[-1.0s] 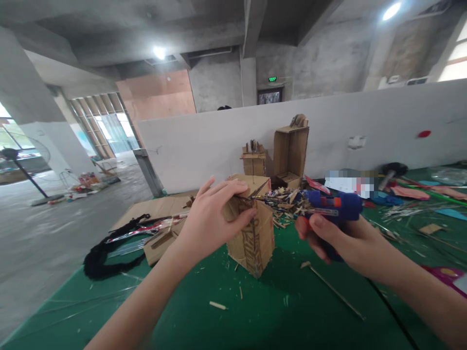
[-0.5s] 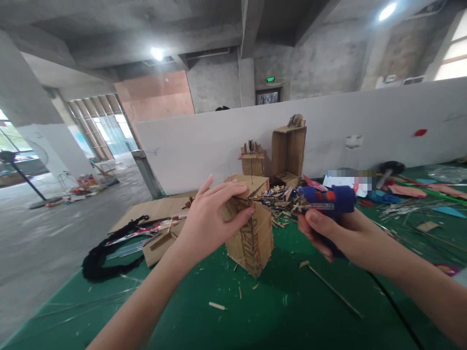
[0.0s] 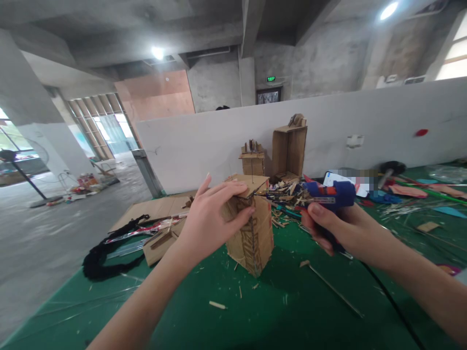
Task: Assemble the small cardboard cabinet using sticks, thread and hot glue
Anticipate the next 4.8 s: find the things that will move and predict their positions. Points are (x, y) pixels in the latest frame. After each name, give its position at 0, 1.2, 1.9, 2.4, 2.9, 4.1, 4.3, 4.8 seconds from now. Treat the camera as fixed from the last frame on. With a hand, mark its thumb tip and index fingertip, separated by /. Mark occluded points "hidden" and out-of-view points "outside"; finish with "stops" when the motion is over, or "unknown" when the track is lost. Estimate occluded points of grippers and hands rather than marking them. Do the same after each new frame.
blue hot glue gun: (325, 197) (328, 197) (320, 194) (324, 194) (344, 200) (317, 221) (316, 223) (314, 226)
long translucent glue stick: hidden hidden hidden hidden hidden hidden (189, 203) (156, 180)
left hand: (249, 210)/(249, 191) (250, 209)/(248, 191) (249, 208)/(248, 190) (245, 206)/(244, 189) (233, 218)/(236, 186) (202, 213)/(206, 204) (199, 203)/(203, 192) (159, 173)/(154, 158)
right hand: (304, 205)/(312, 228) (307, 203)/(303, 218) (299, 200)/(296, 216) (304, 196)/(296, 210) (327, 193)/(322, 204) (302, 218)/(304, 237) (300, 219)/(303, 238) (297, 222)/(302, 240)

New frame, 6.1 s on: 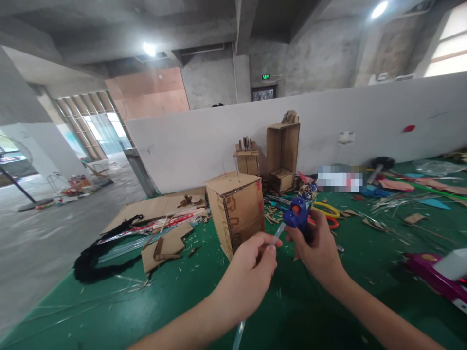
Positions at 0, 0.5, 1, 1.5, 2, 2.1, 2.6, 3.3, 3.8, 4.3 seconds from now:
blue hot glue gun: (298, 216) (294, 220) (290, 224) (300, 217) (329, 196) (329, 200) (305, 217) (296, 215) (293, 217) (297, 211)
long translucent glue stick: (250, 297) (247, 298) (249, 303) (277, 298) (409, 221) (410, 224) (396, 242) (388, 236) (386, 239) (386, 230)
left hand: (276, 245)/(284, 247) (274, 243)/(283, 248) (275, 241)/(286, 249) (296, 252)/(296, 256) (213, 192)/(213, 176) (218, 194)/(218, 170) (233, 210)/(230, 186) (234, 214)/(229, 188) stops
right hand: (287, 225)/(299, 212) (287, 229)/(297, 214) (286, 236)/(291, 219) (291, 226)/(296, 214) (308, 199)/(299, 203) (306, 203)/(296, 209) (281, 222)/(279, 237) (273, 220)/(279, 244) (271, 223)/(270, 241) (275, 219)/(280, 242)

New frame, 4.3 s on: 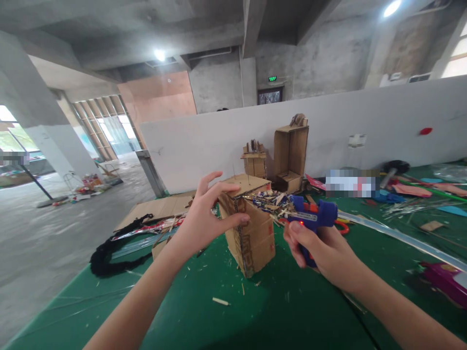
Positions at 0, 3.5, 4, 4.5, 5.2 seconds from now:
small cardboard cabinet with printed side: (248, 225) (248, 218) (248, 218) (248, 218) (245, 204)
blue hot glue gun: (309, 215) hidden hidden (315, 191) (300, 173)
long translucent glue stick: (401, 236) (427, 285) (395, 247) (397, 205) (392, 173)
left hand: (245, 216)/(240, 191) (333, 210)/(352, 234) (333, 184)/(350, 214) unknown

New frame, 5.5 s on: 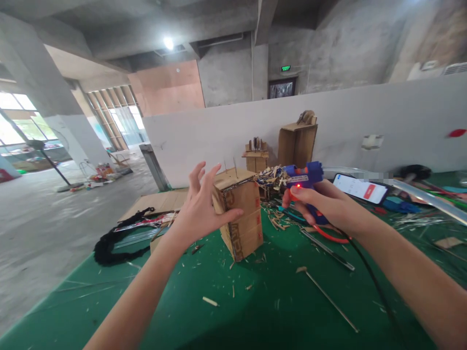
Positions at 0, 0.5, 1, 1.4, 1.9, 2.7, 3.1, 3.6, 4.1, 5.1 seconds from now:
blue hot glue gun: (301, 181) (301, 185) (301, 186) (298, 189) (298, 188) (311, 181) (296, 183) (294, 185) (288, 185) (297, 181)
long translucent glue stick: (405, 188) (411, 183) (411, 187) (413, 188) (413, 188) (407, 181) (403, 196) (402, 198) (399, 201) (406, 197)
left hand: (240, 212)/(227, 170) (252, 209)/(261, 209) (249, 207)/(253, 207) (251, 207)/(255, 208) (248, 207)/(253, 203) (311, 247)/(315, 243) (234, 202)/(226, 186) (231, 203)/(234, 183) (232, 202)/(232, 183) (230, 200)/(229, 182)
right hand: (290, 188)/(284, 205) (283, 195)/(284, 219) (283, 195)/(284, 222) (280, 197)/(281, 225) (282, 196)/(281, 224) (287, 185)/(290, 208) (280, 191)/(283, 213) (278, 190)/(280, 212) (274, 192)/(278, 217) (280, 187)/(279, 209)

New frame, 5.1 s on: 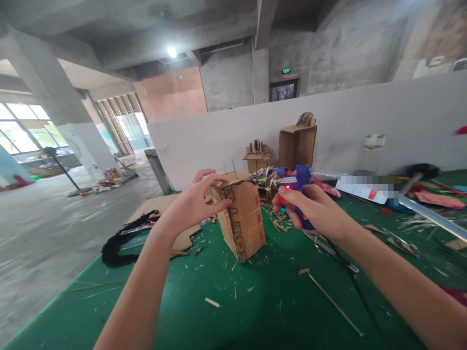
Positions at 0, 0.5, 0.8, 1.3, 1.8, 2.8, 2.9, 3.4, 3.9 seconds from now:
blue hot glue gun: (293, 182) (291, 184) (295, 181) (299, 179) (298, 179) (286, 189) (284, 189) (282, 193) (283, 194)
long translucent glue stick: (396, 195) (393, 200) (398, 198) (399, 196) (396, 198) (378, 210) (376, 210) (373, 215) (374, 217)
right hand: (277, 187)/(277, 210) (275, 189)/(281, 212) (279, 186)/(291, 208) (285, 184)/(297, 205) (283, 185)/(283, 203) (270, 196)/(278, 217) (268, 197)/(277, 219) (266, 199)/(271, 218) (267, 201)/(270, 217)

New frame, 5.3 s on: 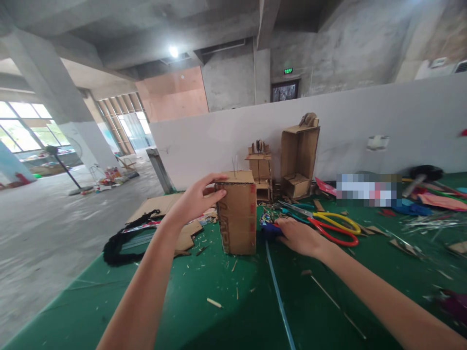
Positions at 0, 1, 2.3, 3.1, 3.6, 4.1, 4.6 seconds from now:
right hand: (280, 236)/(276, 227) (279, 237)/(275, 227) (270, 216)/(266, 206) (247, 187)/(240, 187) (242, 193)/(236, 186) stops

